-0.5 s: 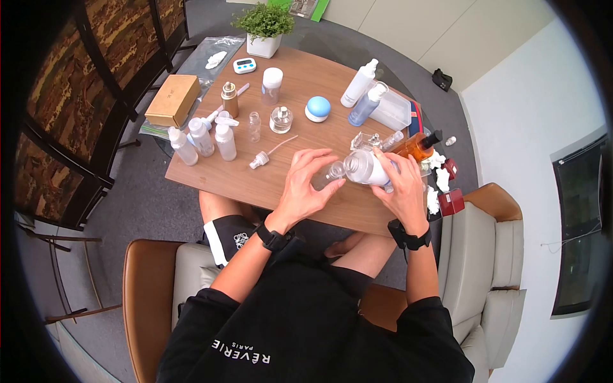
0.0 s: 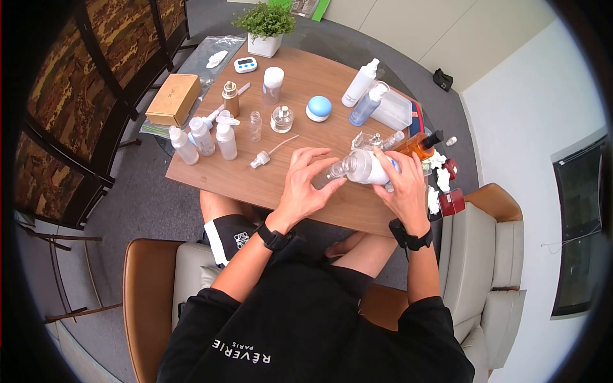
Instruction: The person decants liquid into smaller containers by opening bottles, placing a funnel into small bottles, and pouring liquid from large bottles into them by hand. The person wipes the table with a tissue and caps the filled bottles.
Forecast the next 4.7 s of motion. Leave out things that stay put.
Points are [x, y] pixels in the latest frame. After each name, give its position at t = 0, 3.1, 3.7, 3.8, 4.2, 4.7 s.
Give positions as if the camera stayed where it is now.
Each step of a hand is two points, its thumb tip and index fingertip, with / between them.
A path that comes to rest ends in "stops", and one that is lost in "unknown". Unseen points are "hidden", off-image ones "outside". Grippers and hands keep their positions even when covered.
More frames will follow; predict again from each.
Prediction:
right hand: [378, 186]/[376, 149] [381, 184]/[375, 146] [381, 184]/[375, 147] [381, 185]/[375, 147] [375, 182]/[386, 145] [378, 182]/[390, 146]

